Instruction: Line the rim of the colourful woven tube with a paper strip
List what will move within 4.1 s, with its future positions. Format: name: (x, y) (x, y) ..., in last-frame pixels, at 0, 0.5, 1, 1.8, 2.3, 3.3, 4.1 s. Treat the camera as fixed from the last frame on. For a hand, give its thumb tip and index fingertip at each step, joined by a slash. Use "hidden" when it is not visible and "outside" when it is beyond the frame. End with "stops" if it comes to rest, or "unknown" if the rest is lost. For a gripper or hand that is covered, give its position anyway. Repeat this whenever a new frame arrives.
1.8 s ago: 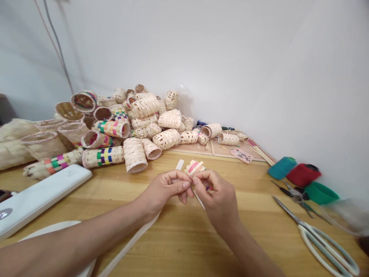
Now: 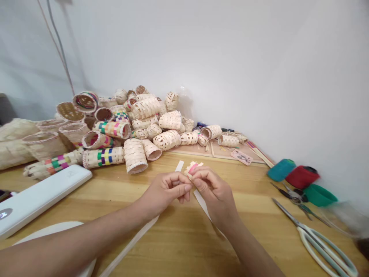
colourful woven tube: (196, 172) (195, 172) (198, 172) (194, 174) (191, 187) stops
left hand: (196, 187)/(191, 192) (197, 190)/(191, 196) (190, 180)/(195, 183) (177, 166)/(176, 171) (175, 155)/(174, 159) (195, 156)/(196, 152) (261, 116)/(259, 112)
right hand: (194, 179)/(193, 185) (192, 180)/(191, 168) (190, 183)/(196, 156) (193, 183)/(190, 168) (235, 162)/(233, 158) (247, 153)/(243, 157) (257, 114)/(252, 123)

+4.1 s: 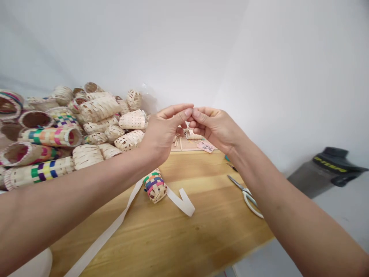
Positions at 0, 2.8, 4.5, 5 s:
blue thread spool: (227, 158) (203, 148) (232, 148) (232, 148)
right hand: (189, 109)/(190, 116) (201, 143)/(203, 139) (210, 159)/(207, 160) (221, 157)/(219, 159)

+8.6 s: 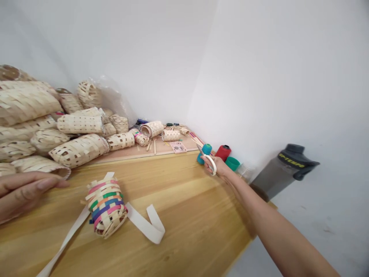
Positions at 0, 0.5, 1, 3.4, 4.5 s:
white-handled scissors: (208, 161) (208, 168) (211, 184) stops
right hand: (202, 154)/(201, 162) (201, 167)/(204, 170) (193, 180)/(188, 169) (152, 153)/(155, 155) (118, 165)/(120, 161)

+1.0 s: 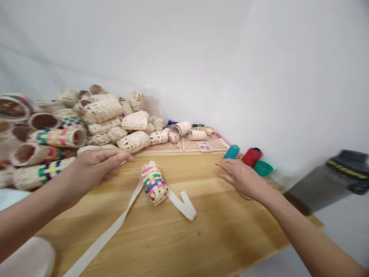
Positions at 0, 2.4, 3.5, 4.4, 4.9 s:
right hand: (220, 175)/(214, 166) (189, 146)/(190, 148) (167, 152)/(165, 151) (181, 149)/(179, 151) (169, 159)/(167, 160)

